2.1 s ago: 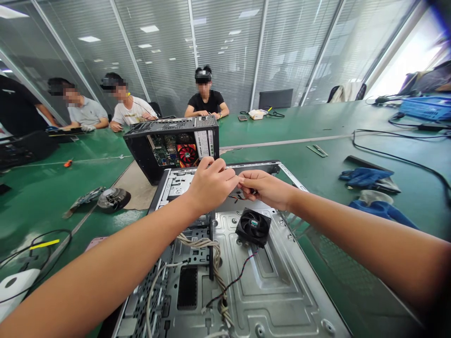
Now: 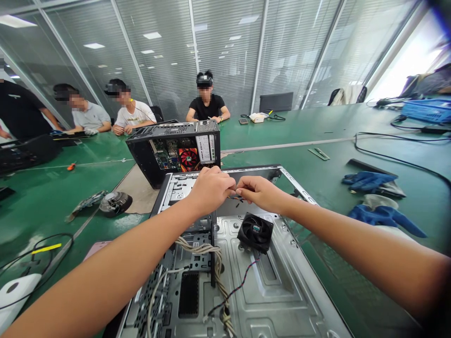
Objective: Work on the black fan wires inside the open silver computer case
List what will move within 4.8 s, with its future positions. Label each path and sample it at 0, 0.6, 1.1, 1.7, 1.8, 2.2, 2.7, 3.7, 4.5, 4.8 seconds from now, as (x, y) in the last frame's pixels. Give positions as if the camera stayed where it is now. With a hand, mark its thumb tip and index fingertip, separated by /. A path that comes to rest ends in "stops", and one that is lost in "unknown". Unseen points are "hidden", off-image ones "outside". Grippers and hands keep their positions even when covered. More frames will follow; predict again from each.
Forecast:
left hand: (234, 189)/(230, 193) (229, 185)/(227, 186) (218, 175)/(218, 178) (233, 192)/(233, 188) (236, 191)/(233, 191) (228, 186)/(223, 190) (226, 179)/(221, 183) (225, 181)/(221, 183) (233, 190)/(225, 194) (230, 187)/(224, 191)
right hand: (238, 193)/(240, 196) (240, 190)/(242, 185) (239, 188)/(244, 186) (239, 186)/(244, 188) (239, 187)/(244, 188) (238, 188)/(240, 192) (237, 188)/(241, 192) (238, 185)/(243, 187) (236, 192)/(240, 186) (235, 192)/(239, 189)

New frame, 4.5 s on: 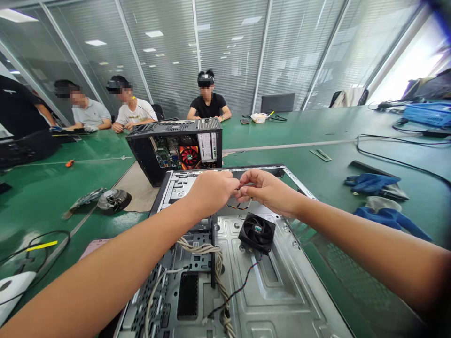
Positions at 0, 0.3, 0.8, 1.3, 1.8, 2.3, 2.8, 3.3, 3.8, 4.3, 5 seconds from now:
right hand: (239, 190)/(243, 185) (238, 190)/(242, 188) (235, 192)/(239, 196) (238, 190)/(242, 194) (238, 190)/(241, 194) (238, 191)/(241, 195) (238, 190)/(241, 194) (239, 190)/(241, 194) (238, 189)/(242, 195) (238, 189)/(244, 195) (239, 192)/(241, 192)

